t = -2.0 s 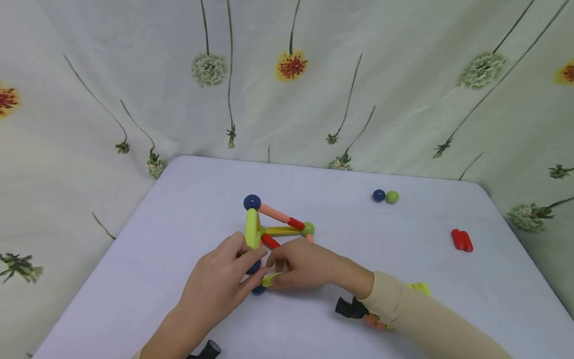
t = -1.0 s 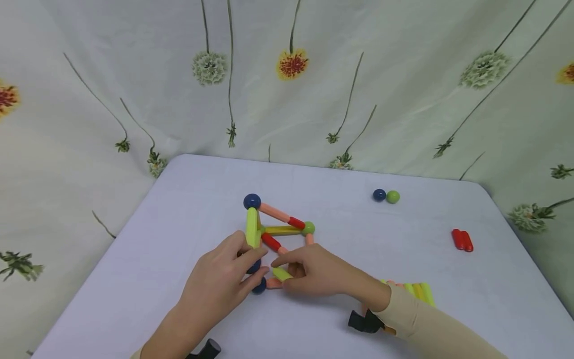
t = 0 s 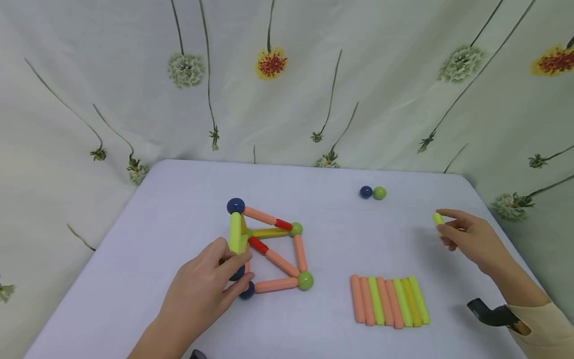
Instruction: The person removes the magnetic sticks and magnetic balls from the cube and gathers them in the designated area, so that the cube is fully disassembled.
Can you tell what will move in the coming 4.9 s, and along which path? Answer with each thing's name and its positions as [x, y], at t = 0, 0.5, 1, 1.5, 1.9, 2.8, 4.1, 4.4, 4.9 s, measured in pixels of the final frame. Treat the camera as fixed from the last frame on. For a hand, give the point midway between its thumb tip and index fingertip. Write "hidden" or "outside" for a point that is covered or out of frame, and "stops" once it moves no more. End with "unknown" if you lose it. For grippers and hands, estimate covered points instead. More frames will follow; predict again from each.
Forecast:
magnetic stick-and-ball structure: [265, 249] [265, 250] [265, 249] [264, 250] [264, 250] [265, 252] [250, 262] [269, 268] [277, 269]
short lime magnetic stick: [439, 220] [467, 232] [459, 233] [455, 229] [460, 233] stops
dark blue magnetic ball: [238, 272] [238, 273] [239, 272] [239, 272] [237, 271] [236, 268] [284, 250] [304, 242] [313, 263]
long pink magnetic stick: hidden hidden hidden hidden hidden [245, 282] [281, 274] [301, 267] [308, 283]
long lime magnetic stick: [235, 233] [235, 233] [235, 233] [235, 233] [235, 233] [235, 233] [248, 251] [271, 258] [276, 266]
long lime magnetic stick: hidden hidden hidden hidden hidden hidden [259, 264] [281, 268] [287, 276]
short lime magnetic stick: hidden hidden hidden hidden hidden hidden [233, 274] [256, 290] [260, 287]
left hand: [241, 269] [241, 269] [241, 268] [241, 268] [239, 269] [224, 202] [208, 246] [233, 271] [234, 268]
right hand: [424, 217] [453, 231] [447, 230] [445, 228] [443, 222] [279, 254] [268, 254] [287, 246] [294, 268]

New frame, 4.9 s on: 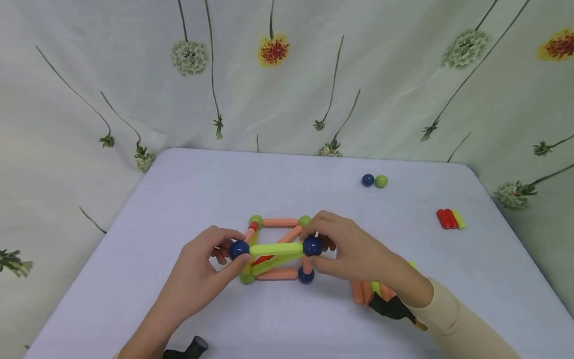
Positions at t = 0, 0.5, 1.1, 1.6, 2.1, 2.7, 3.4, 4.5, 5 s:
dark blue magnetic ball: [312, 246] [310, 256] [318, 253] [318, 253] [320, 253] [318, 254] [320, 253] [344, 236] [383, 208]
left hand: [236, 250] [236, 249] [241, 262] [243, 261] [249, 261] stops
right hand: [294, 251] [290, 260] [296, 257] [295, 256] [297, 255] [297, 260] [298, 260] [324, 236] [367, 208]

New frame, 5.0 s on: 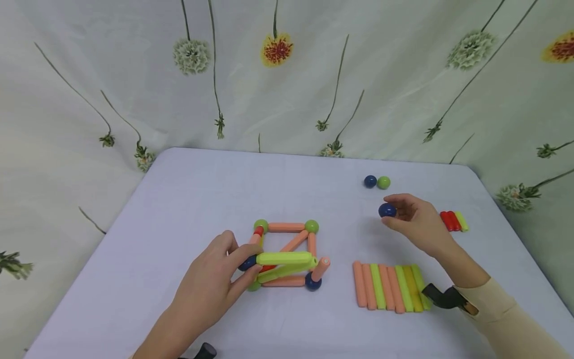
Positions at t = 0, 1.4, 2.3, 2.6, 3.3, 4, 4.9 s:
dark blue magnetic ball: [387, 210] [392, 181] stops
long pink magnetic stick: [320, 269] [320, 269] [320, 269] [320, 269] [320, 269] [336, 277] [333, 282]
right hand: [371, 210] [385, 183] [388, 184] [390, 183] [343, 236] [328, 282] [314, 284]

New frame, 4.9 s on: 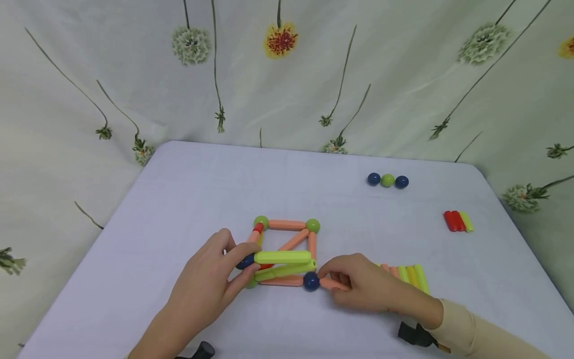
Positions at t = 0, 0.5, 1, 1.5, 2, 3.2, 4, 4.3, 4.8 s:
long pink magnetic stick: [336, 285] [397, 262] [443, 281] [437, 288] [441, 293] stops
long lime magnetic stick: [283, 257] [287, 257] [288, 256] [285, 256] [283, 256] [287, 255] [372, 235] [414, 245] [448, 273]
right hand: [316, 285] [371, 251] [414, 265] [412, 270] [374, 248] [279, 258] [359, 238] [400, 243] [434, 271]

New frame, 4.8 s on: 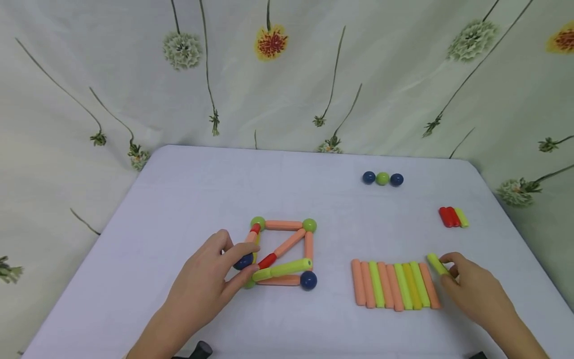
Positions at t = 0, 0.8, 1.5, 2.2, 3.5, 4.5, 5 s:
long lime magnetic stick: [442, 269] [440, 278] [437, 288] stops
long lime magnetic stick: [291, 267] [291, 267] [287, 269] [289, 268] [397, 251] [447, 286] [446, 287]
right hand: [429, 268] [393, 260] [289, 251] [285, 263] [387, 257] [431, 279] [428, 278]

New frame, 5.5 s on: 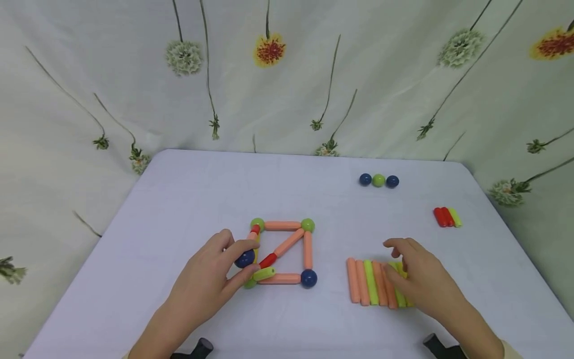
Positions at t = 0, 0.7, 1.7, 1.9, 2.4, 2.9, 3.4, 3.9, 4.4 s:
short lime magnetic stick: [264, 274] [264, 274] [280, 276] [296, 267] [355, 246] [412, 227] [456, 216] [468, 215] [462, 217]
right hand: [371, 257] [255, 274] [265, 280] [283, 269] [346, 248] [403, 229] [446, 218] [460, 216] [456, 217]

